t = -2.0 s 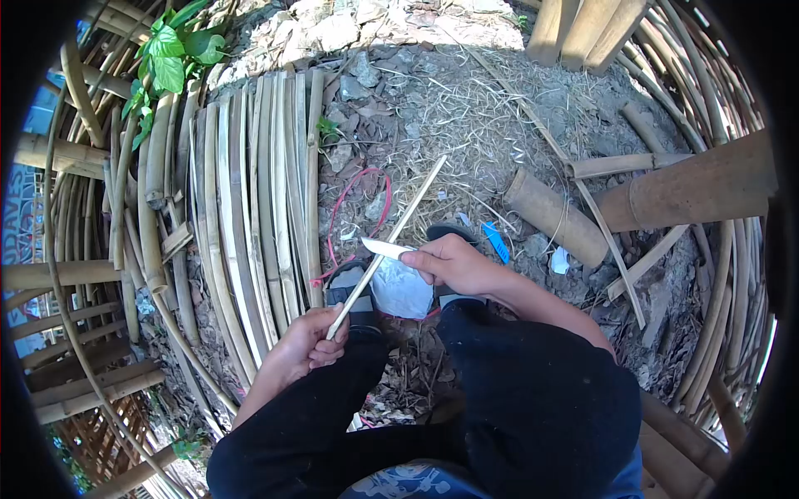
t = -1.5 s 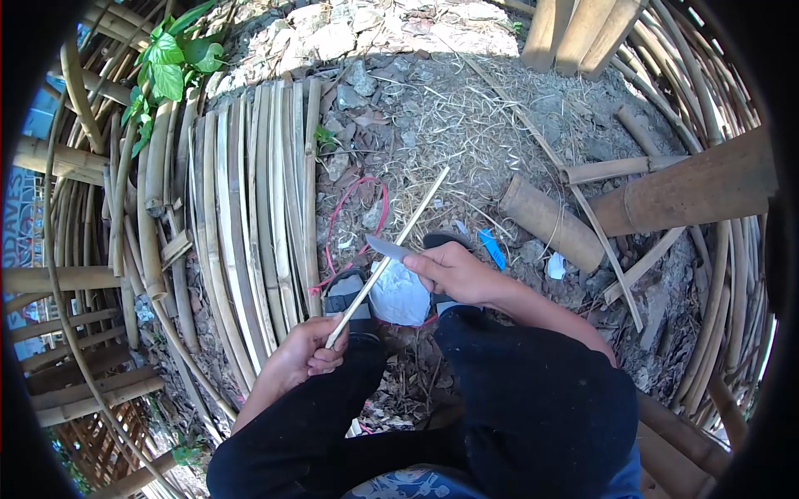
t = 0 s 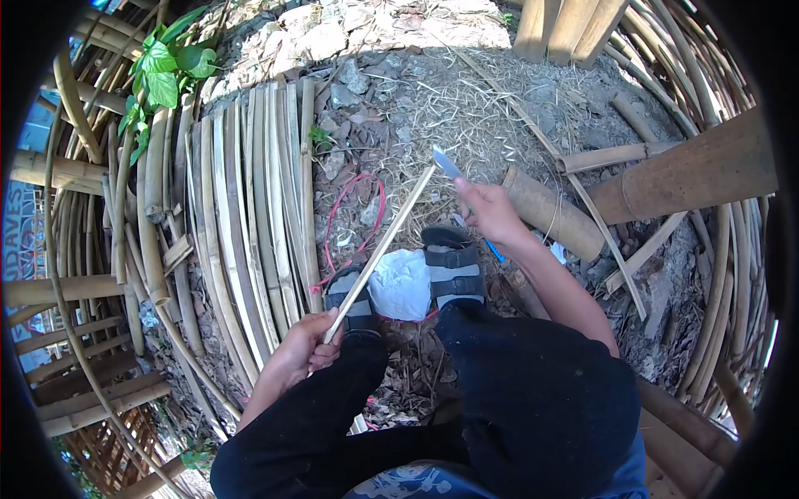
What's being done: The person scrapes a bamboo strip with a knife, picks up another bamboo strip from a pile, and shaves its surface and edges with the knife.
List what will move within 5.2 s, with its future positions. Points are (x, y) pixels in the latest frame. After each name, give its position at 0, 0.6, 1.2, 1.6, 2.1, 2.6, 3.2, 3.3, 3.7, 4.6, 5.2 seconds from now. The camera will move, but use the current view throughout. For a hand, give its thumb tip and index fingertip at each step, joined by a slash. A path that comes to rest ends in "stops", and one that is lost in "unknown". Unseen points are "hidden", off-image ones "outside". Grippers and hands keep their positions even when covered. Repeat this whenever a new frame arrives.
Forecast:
green-handled knife: (457, 178) (490, 187) (453, 231) (452, 220) (416, 319) (388, 263) (427, 222) (423, 216) (392, 180) (337, 267) (336, 285)
flat bamboo strip: (363, 279) (289, 250) (267, 262) (254, 260) (253, 260) (237, 268) (236, 275) (238, 270) (263, 234) (337, 241) (337, 252)
left hand: (334, 308)/(333, 340) (271, 273)/(280, 299) (256, 271)/(267, 298) (245, 269)/(256, 294) (243, 271)/(254, 294) (230, 271)/(243, 295) (230, 271)/(244, 295) (233, 269)/(247, 294) (253, 241)/(268, 267) (327, 273)/(333, 283) (327, 282)/(341, 290)
right hand: (456, 183)/(465, 214) (480, 194)/(486, 215) (436, 253)/(432, 270) (441, 238)/(440, 257) (424, 328)/(448, 311) (388, 280)/(401, 294) (415, 237)/(425, 250) (409, 228)/(421, 245) (391, 170)/(393, 197) (344, 267)/(366, 294) (346, 287)/(364, 311)

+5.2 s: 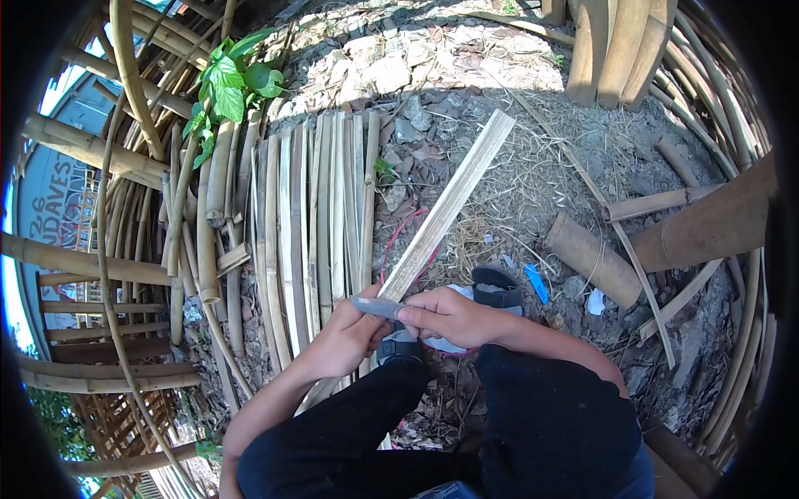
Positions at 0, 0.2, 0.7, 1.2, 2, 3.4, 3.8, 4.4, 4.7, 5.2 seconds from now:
green-handled knife: (393, 311) (394, 311) (393, 310) (409, 286) (393, 297) (396, 282) (405, 273) (395, 286) (407, 267) (408, 272)
flat bamboo strip: (398, 282) (399, 281) (393, 275) (396, 269) (400, 274) (397, 265) (396, 269) (397, 268) (394, 269) (400, 264)
left hand: (387, 308)/(397, 316) (386, 307)/(394, 320) (377, 302)/(381, 322) (377, 304)/(380, 324) (385, 304)/(385, 314) (383, 302)/(375, 310) stops
right hand: (403, 314)/(414, 337) (402, 313)/(415, 335) (405, 306)/(418, 325) (418, 287)/(431, 307) (400, 301)/(411, 323) (404, 286)/(415, 313) (412, 277)/(429, 305) (404, 288)/(418, 313) (415, 272)/(429, 300) (420, 273)/(436, 301)

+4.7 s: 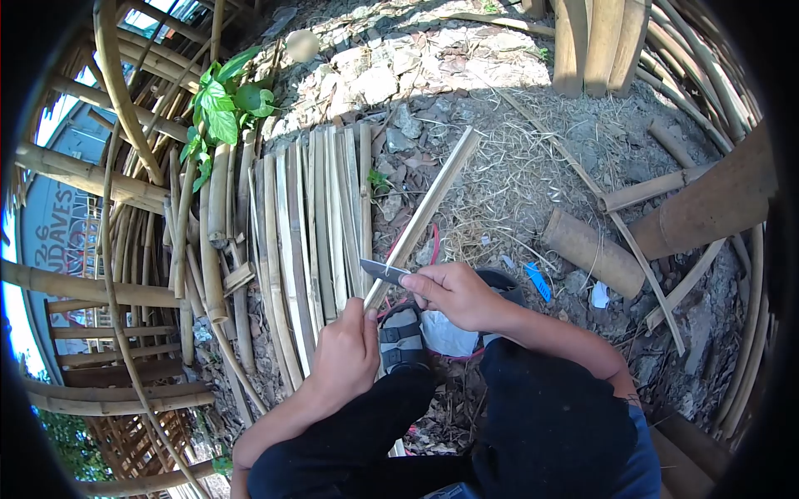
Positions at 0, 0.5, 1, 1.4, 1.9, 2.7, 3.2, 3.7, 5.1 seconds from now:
green-handled knife: (398, 277) (400, 282) (442, 221) (415, 261) (434, 233) (450, 214) (426, 255) (427, 262) (438, 227)
left hand: (374, 313)/(363, 321) (377, 315)/(367, 324) (372, 319)/(362, 331) (373, 319)/(362, 332) (372, 323)/(364, 337) (368, 327)/(359, 341) (374, 325)/(363, 340) (373, 322)/(362, 336) (361, 321)/(359, 311)
right hand: (406, 281)/(423, 307) (411, 282)/(430, 308) (454, 217)/(462, 257) (423, 260)/(440, 289) (438, 237)/(451, 267) (455, 217)/(468, 250) (433, 253)/(453, 288) (433, 262)/(452, 295) (442, 225)/(449, 260)

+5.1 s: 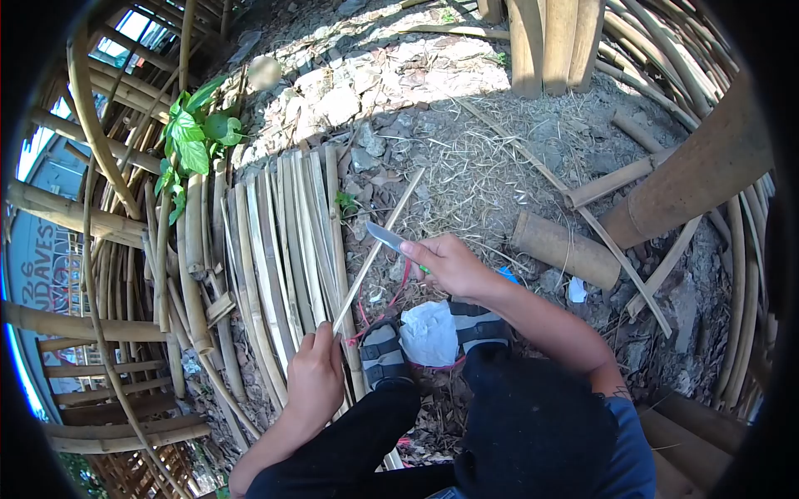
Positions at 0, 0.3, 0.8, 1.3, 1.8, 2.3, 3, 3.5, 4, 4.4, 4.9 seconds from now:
green-handled knife: (399, 245) (381, 283) (382, 269) (382, 273) (394, 257) (401, 237) (464, 183) (416, 211) (485, 167) (406, 245) (433, 218)
flat bamboo strip: (351, 296) (349, 295) (347, 294) (348, 296) (351, 293) (349, 297) (344, 296) (351, 302) (352, 303) (362, 306) (365, 314)
left hand: (335, 341)/(332, 332) (335, 339)/(332, 326) (335, 337)/(329, 323) (335, 340)/(331, 323) (335, 339)/(330, 323) (338, 341)/(334, 331) (329, 339)/(327, 333) (335, 343)/(334, 343) (335, 343)/(332, 340) (345, 346)/(341, 361) (345, 347)/(342, 368)
right hand: (403, 242)/(415, 275) (386, 278)/(409, 303) (390, 266)/(404, 298) (387, 272)/(408, 295) (400, 253)/(414, 287) (406, 237)/(420, 266) (467, 185)/(467, 214) (418, 212)/(440, 245) (486, 164)/(488, 196) (415, 245)/(427, 276) (432, 226)/(448, 260)

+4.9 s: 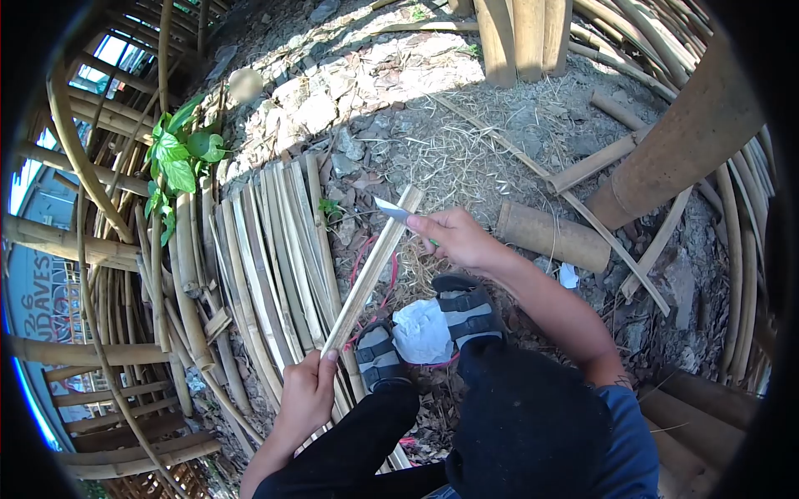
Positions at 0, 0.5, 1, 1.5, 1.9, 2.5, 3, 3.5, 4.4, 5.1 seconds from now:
green-handled knife: (407, 217) (408, 212) (447, 193) (410, 218) (474, 175) (453, 247) (406, 242) (418, 244) (374, 305) (374, 307)
flat bamboo strip: (348, 318) (347, 319) (334, 318) (343, 321) (327, 320) (316, 319) (349, 316) (362, 310) (350, 313) (349, 313)
left hand: (331, 352)/(332, 373) (332, 350)/(329, 373) (321, 351)/(322, 375) (326, 355)/(324, 379) (311, 355)/(316, 382) (306, 343)/(321, 367) (303, 320)/(358, 336) (353, 335)/(364, 347) (343, 331)/(334, 348) (343, 334)/(333, 352)
right hand: (406, 225)/(426, 258) (410, 212)/(430, 240) (451, 196)/(459, 228) (413, 218)/(434, 249) (475, 175)/(481, 206) (462, 271)/(477, 255) (369, 258)/(380, 259) (415, 238)/(402, 255) (378, 308)/(407, 332) (377, 307)/(410, 337)

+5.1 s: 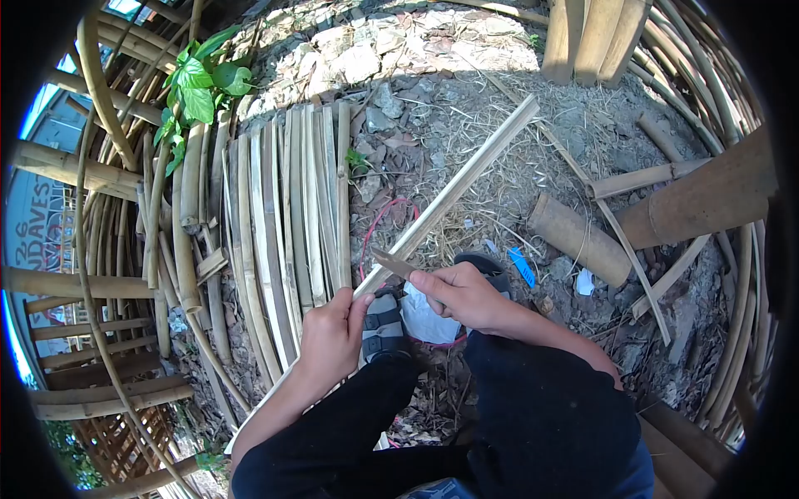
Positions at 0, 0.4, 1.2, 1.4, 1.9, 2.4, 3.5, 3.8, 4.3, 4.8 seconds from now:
green-handled knife: (409, 273) (403, 277) (406, 273) (406, 272) (431, 246) (404, 280) (408, 274) (412, 281) (435, 258) (424, 267)
flat bamboo strip: (378, 276) (378, 278) (374, 280) (373, 281) (368, 283) (379, 287) (381, 289) (379, 292) (369, 289) (374, 294)
left hand: (367, 297)/(351, 317) (369, 299)/(353, 316) (366, 301)/(350, 318) (367, 301)/(350, 318) (359, 302)/(345, 321) (369, 305)/(351, 326) (372, 308)/(351, 333) (370, 310)/(351, 335) (359, 310)/(346, 332) (363, 313)/(347, 336)
right hand: (415, 274)/(441, 313) (411, 275)/(441, 315) (413, 273)/(440, 312) (414, 275)/(438, 307) (437, 251)/(452, 288) (411, 284)/(435, 309) (417, 278)/(440, 306) (421, 282)/(435, 309) (442, 259)/(449, 289) (431, 266)/(442, 296)

